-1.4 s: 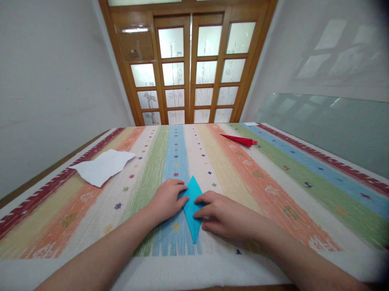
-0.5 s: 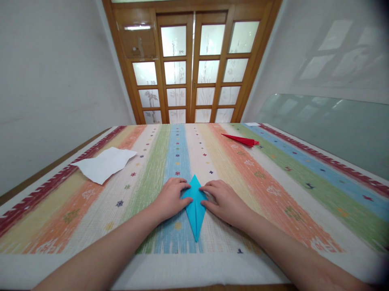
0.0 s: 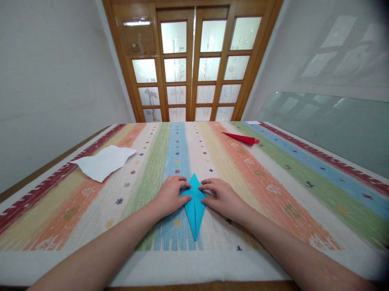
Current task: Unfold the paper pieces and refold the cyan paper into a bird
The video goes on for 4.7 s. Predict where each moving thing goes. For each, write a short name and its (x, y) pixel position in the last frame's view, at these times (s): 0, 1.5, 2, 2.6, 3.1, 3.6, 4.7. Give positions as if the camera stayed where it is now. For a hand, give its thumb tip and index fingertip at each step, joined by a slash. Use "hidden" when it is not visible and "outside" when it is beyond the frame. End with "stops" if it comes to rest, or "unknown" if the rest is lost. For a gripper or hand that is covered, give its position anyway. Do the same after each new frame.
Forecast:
left hand: (189, 197)/(191, 189) (177, 199)/(184, 205) (175, 197)/(179, 203) (188, 203)/(196, 205) (180, 197)/(186, 204) (180, 190)/(181, 196) (186, 196)/(193, 195)
right hand: (203, 200)/(198, 191) (208, 202)/(205, 206) (208, 202)/(206, 208) (207, 202)/(204, 206) (204, 205)/(199, 206) (205, 205)/(199, 204) (204, 203)/(200, 203)

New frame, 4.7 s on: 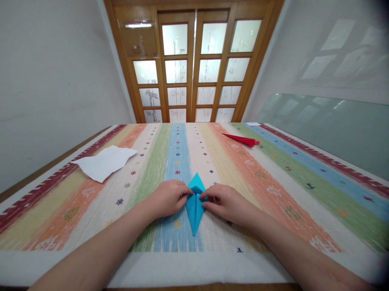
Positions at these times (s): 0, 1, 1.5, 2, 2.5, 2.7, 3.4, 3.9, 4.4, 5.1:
cyan origami paper: (195, 202) (193, 199) (193, 199) (193, 198) (192, 197) (192, 196) (191, 196) (191, 196) (191, 196) (192, 190)
left hand: (187, 197)/(194, 196) (190, 194)/(191, 193) (187, 192)/(190, 190) (188, 192)/(190, 188) (187, 192)/(189, 188) (186, 189)/(189, 185) (182, 185)/(189, 184) (181, 187)/(190, 185) (177, 193)/(184, 193) (183, 187)/(183, 187)
right hand: (205, 204)/(200, 203) (202, 198)/(205, 203) (202, 203)/(208, 205) (204, 206)/(203, 204) (206, 204)/(203, 205) (206, 203)/(203, 204) (205, 204)/(201, 202) (206, 203)/(200, 202) (204, 202)/(200, 202) (203, 194)/(199, 189)

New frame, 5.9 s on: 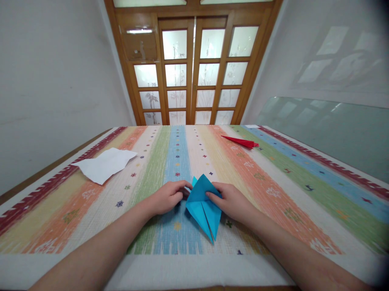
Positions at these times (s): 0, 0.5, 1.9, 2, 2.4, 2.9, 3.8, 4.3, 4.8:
left hand: (184, 196)/(195, 193) (186, 199)/(198, 186) (193, 202)/(194, 172) (194, 202)/(194, 172) (196, 203)/(192, 193) (196, 205)/(198, 185) stops
right hand: (207, 194)/(205, 196) (208, 194)/(206, 195) (206, 194)/(199, 180) (206, 194)/(199, 178) (208, 185)/(207, 184) (212, 186)/(208, 186) (211, 199)/(203, 190) (208, 201)/(199, 190) (204, 195)/(202, 180)

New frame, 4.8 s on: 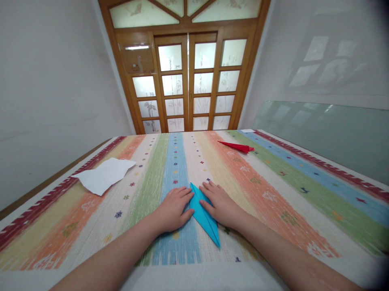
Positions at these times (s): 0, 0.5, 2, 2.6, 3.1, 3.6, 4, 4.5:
cyan origami paper: (204, 213) (196, 225) (195, 226) stops
left hand: (194, 212)/(196, 194) (191, 212)/(195, 202) (191, 205)/(194, 192) (191, 203)/(193, 192) (191, 202)/(195, 190) (192, 202)/(195, 190) (197, 214)/(195, 189) (193, 212)/(191, 186)
right hand: (201, 202)/(199, 187) (201, 203)/(198, 199) (200, 204)/(193, 192) (200, 204)/(194, 193) (200, 204)/(194, 193) (209, 221)/(209, 224) (211, 224)/(214, 230) (203, 212)/(206, 213)

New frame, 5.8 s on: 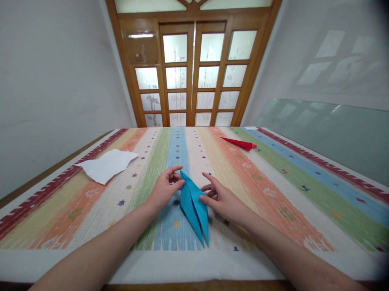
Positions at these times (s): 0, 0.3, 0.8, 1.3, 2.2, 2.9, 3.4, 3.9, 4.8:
cyan origami paper: (194, 205) (197, 205) (201, 198) (202, 198) (198, 196) (196, 201) stops
left hand: (186, 181)/(184, 168) (187, 181)/(185, 168) (184, 175)/(176, 166) (199, 194)/(195, 198) (188, 181)/(186, 172) (183, 195)/(190, 192) (197, 215)/(200, 213) (195, 209)/(196, 213) (195, 208)/(197, 208)
right hand: (201, 197)/(202, 174) (201, 199)/(205, 171) (203, 195)/(204, 171) (202, 191)/(200, 183) (203, 200)/(201, 196) (208, 199)/(203, 201) (208, 206)/(202, 208) (205, 212)/(200, 210) (201, 200)/(197, 191)

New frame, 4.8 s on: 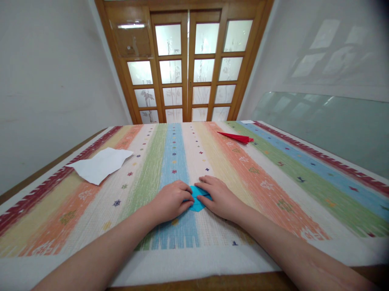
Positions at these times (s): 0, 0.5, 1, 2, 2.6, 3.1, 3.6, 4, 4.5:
left hand: (193, 204)/(195, 205) (193, 203)/(195, 200) (190, 203)/(197, 190) (188, 193)/(187, 193) (181, 191)/(182, 192) (189, 194)/(190, 193) (191, 202)/(195, 200) (192, 203)/(196, 203) (191, 203)/(195, 204)
right hand: (199, 196)/(195, 187) (200, 195)/(195, 187) (204, 193)/(198, 192) (199, 199)/(197, 200) (200, 198)/(198, 200) (201, 199)/(196, 201) (203, 199)/(197, 190) (202, 199)/(198, 193) (204, 194)/(200, 193)

